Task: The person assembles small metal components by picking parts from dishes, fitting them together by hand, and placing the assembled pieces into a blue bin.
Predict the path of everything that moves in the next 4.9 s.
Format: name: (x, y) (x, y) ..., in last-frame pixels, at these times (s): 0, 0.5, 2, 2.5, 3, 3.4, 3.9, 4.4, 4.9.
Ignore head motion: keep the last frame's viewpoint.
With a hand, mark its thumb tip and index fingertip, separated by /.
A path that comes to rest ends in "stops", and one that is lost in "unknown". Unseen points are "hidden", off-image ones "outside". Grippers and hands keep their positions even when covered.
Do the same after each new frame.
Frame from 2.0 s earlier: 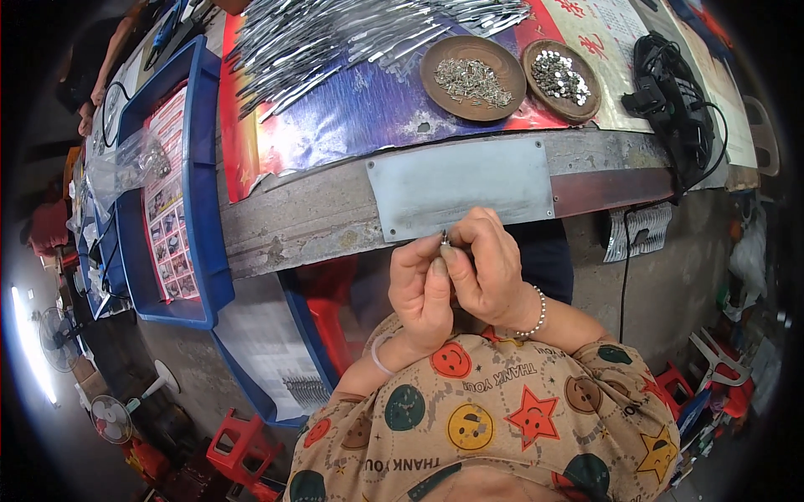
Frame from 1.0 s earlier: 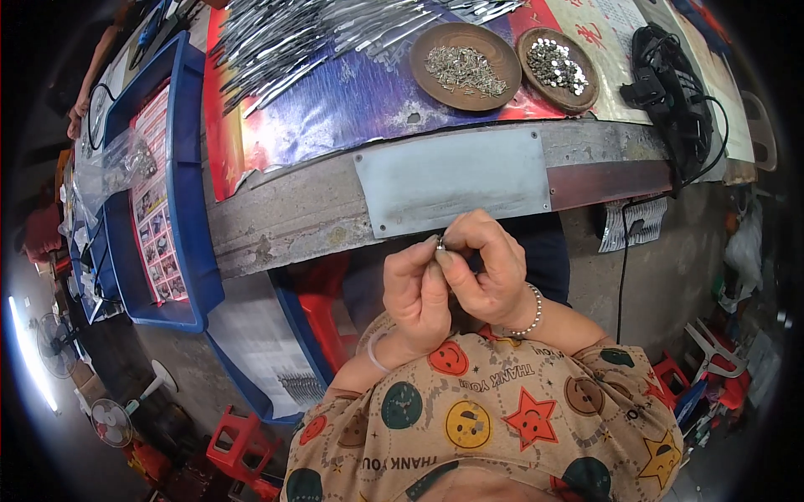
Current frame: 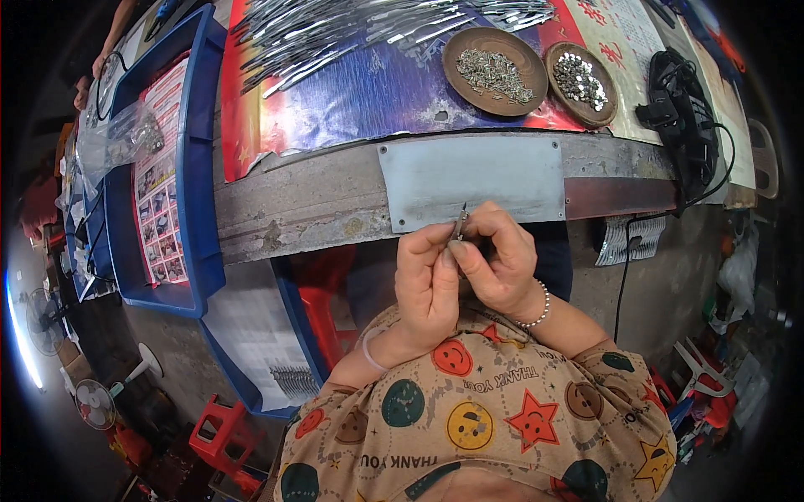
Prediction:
slim metal tweezer-like tool: (459, 227) (453, 235) (450, 239) (474, 243) (466, 253) (269, 354) (285, 382) (281, 380) hidden
left hand: (449, 256)/(444, 226) (443, 266)/(436, 243) (444, 269)/(433, 245) (463, 270)/(461, 232) (442, 272)/(448, 240) (272, 357)/(270, 349) (281, 377)/(278, 372) (277, 380)/(273, 374) (310, 287)/(309, 275)
right hand: (454, 250)/(464, 233) (450, 249)/(457, 238) (453, 248)/(460, 240) (460, 251)/(475, 243) (481, 228)/(466, 231) (402, 269)/(404, 261) (393, 290)/(399, 279) (400, 301)/(399, 286) (456, 227)/(459, 218)

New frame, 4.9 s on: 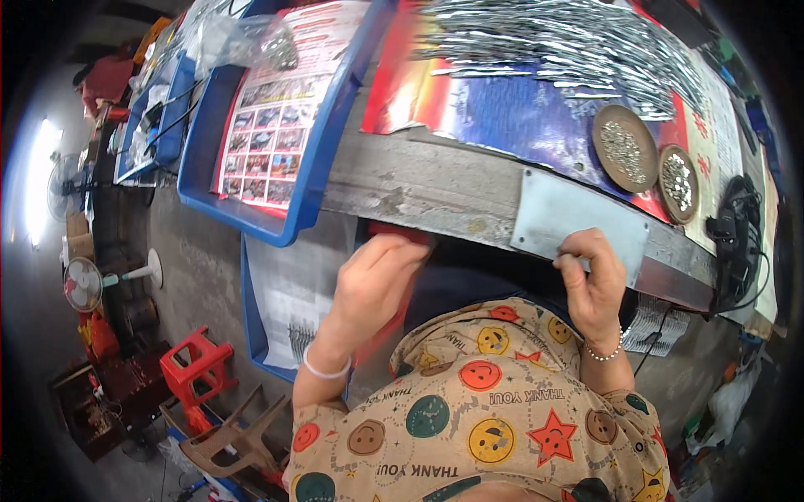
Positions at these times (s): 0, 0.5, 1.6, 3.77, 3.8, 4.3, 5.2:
slim metal tweezer-like tool: hidden (520, 77) (508, 158) (583, 284) stops
left hand: (406, 262)/(414, 250) (511, 82)/(521, 72) (507, 158)/(507, 153) (561, 288)/(573, 276) stops
right hand: (563, 260)/(568, 254) (623, 253)/(627, 249) (630, 240)/(637, 233) (596, 273)/(603, 281) (596, 273)/(603, 281) (591, 278)/(596, 279) (589, 293)/(603, 285)

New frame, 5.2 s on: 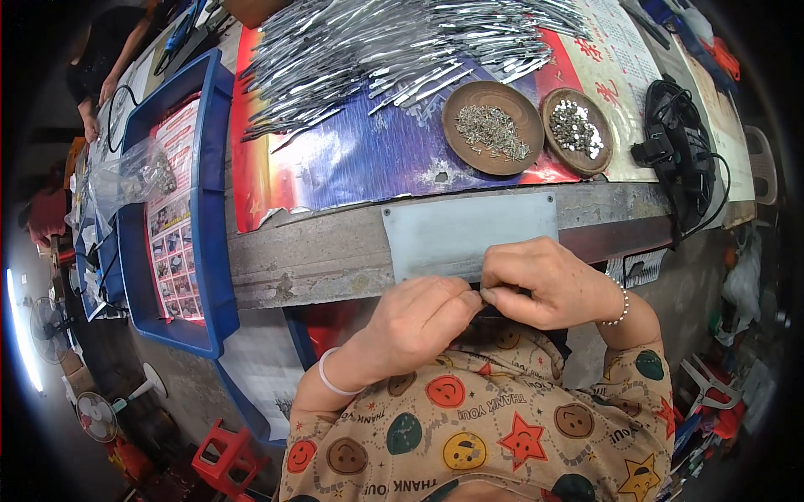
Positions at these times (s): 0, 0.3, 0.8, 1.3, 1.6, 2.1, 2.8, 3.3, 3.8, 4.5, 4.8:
slim metal tweezer-like tool: (481, 299) (480, 294) (481, 288) (483, 287) (482, 280) (492, 293) (473, 275) (474, 260) (497, 260) (500, 267) (512, 288)
small round-headed metal screw: hidden hidden hidden hidden hidden hidden hidden hidden (561, 224) (505, 265) (516, 287)
left hand: (464, 308)/(468, 300) (467, 308)/(471, 297) (468, 301)/(476, 291) (468, 300)/(476, 292) (468, 289)/(475, 279) (478, 306)/(496, 283) (462, 282)/(471, 270) (460, 274)/(475, 248) (483, 276)/(499, 248) (488, 287)/(504, 257) (496, 309)/(510, 285)
right hand: (496, 306)/(508, 293) (497, 300)/(513, 293) (502, 301)/(519, 297) (508, 309)/(519, 297) (507, 296)/(514, 284) (516, 315)/(526, 301) (589, 175)/(592, 162) (577, 177)/(581, 160) (564, 228)/(574, 218) (499, 278)/(512, 265) (509, 293)/(520, 273)

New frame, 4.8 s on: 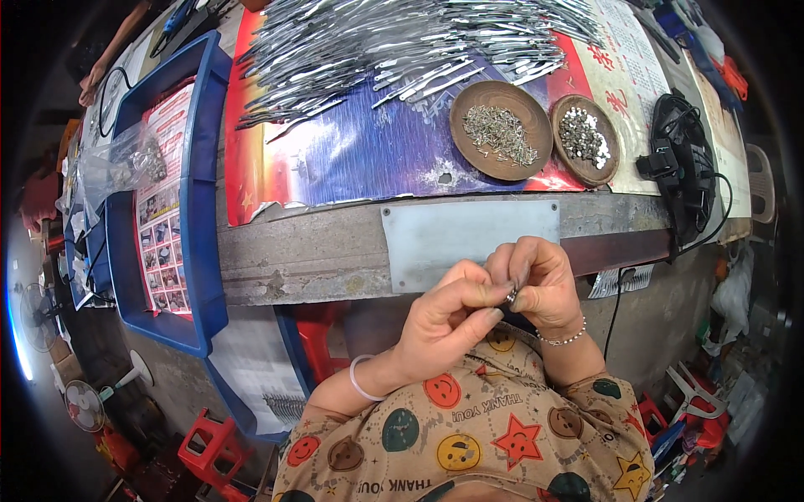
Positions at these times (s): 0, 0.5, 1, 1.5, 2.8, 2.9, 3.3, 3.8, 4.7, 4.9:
slim metal tweezer-like tool: (510, 297) (493, 296) (497, 291) (485, 299) (473, 299) (481, 291) (512, 267) (486, 267) (480, 268) (496, 281)
small round-headed metal screw: (514, 296) (495, 295) (498, 293) (491, 298) (483, 286) (490, 285) hidden hidden hidden hidden
left hand: (492, 317)/(508, 295) (480, 315)/(489, 298) (480, 310)/(495, 289) (480, 307)/(486, 292) (462, 303)/(473, 280) (469, 302)/(478, 277) (491, 280)/(514, 262) (465, 290)/(498, 263) (448, 281)/(485, 269) (474, 291)/(496, 267)
right hand: (508, 302)/(519, 282) (485, 302)/(499, 286) (475, 303)/(485, 299) (511, 254)/(568, 198) (563, 244)/(566, 236) (571, 235)/(570, 234) (582, 239)/(577, 237) (576, 235)/(573, 236) (554, 266)/(557, 266) (515, 301)/(520, 290)

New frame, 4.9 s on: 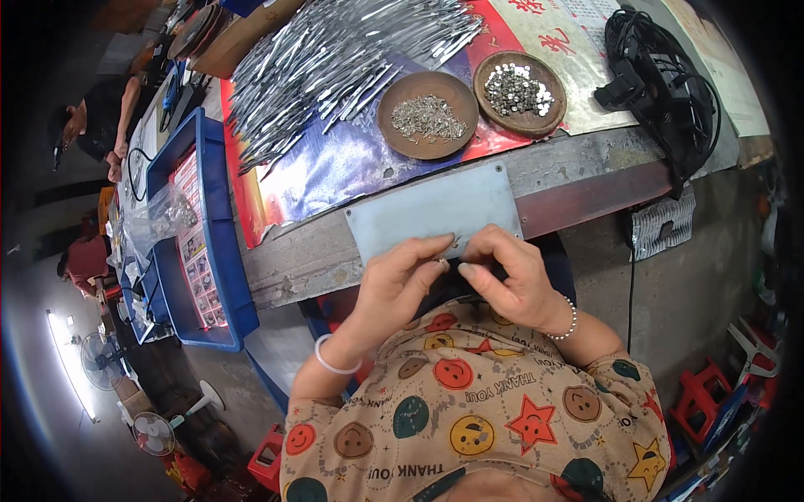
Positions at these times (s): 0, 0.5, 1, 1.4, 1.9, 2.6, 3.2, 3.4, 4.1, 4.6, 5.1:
slim metal tweezer-like tool: (450, 252) (433, 262) (419, 272) (424, 272) (419, 280) (419, 273) (417, 276) (418, 282) (423, 270) (419, 274) (414, 266)
small round-headed metal screw: hidden (434, 262) (429, 269) (424, 275) (419, 281) (419, 275) (417, 278) (419, 280) (423, 279) (420, 284) hidden
left hand: (435, 266)/(450, 240) (429, 291)/(428, 259) (417, 301)/(405, 271) (423, 297)/(413, 269) (416, 304)/(408, 276) (414, 298)/(403, 268) (413, 300)/(406, 274) (412, 295)/(399, 267) (420, 299)/(408, 277) (417, 300)/(403, 282) (416, 294)/(402, 276)
right hand: (469, 268)/(475, 257) (427, 268)/(441, 263) (401, 285)/(424, 277) (404, 282)/(429, 270) (416, 287)/(426, 277) (412, 283)/(418, 273) (413, 282)/(420, 274) (419, 276)/(423, 271) (418, 284)/(424, 274) (416, 288)/(419, 277) (420, 277)/(426, 272)

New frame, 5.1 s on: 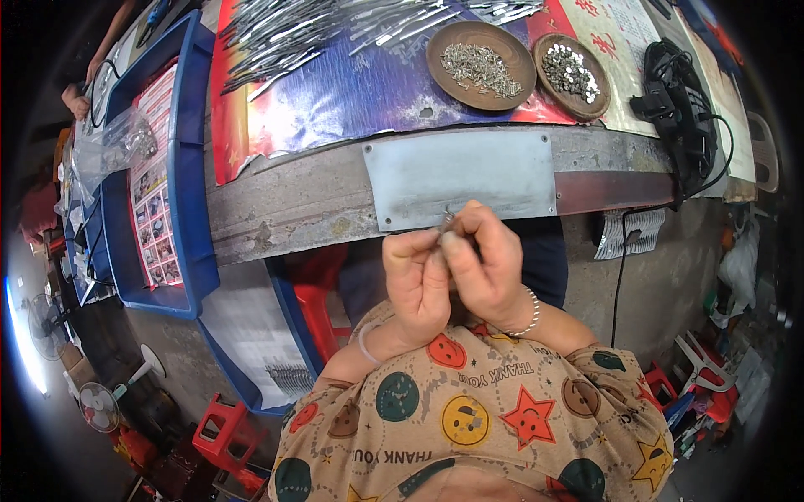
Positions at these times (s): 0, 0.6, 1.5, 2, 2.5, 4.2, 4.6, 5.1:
slim metal tweezer-like tool: (446, 225) (451, 242) (278, 377) (280, 376) (278, 379) hidden hidden hidden
slim metal tweezer-like tool: (279, 78) (279, 78) hidden hidden hidden (290, 79) (307, 97) (438, 216)
left hand: (441, 258)/(430, 234) (444, 264)/(446, 228) (273, 373)/(270, 369) (275, 375)/(273, 369) (275, 377)/(272, 372) (272, 95)/(261, 88) (283, 124)/(270, 122) (397, 248)/(386, 235)
right hand: (455, 238)/(460, 233) (452, 243)/(458, 233) (382, 288)/(388, 277) (386, 297)/(387, 284) (396, 293)/(397, 280) (436, 282)/(436, 268) (426, 285)/(427, 270) (463, 203)/(450, 179)

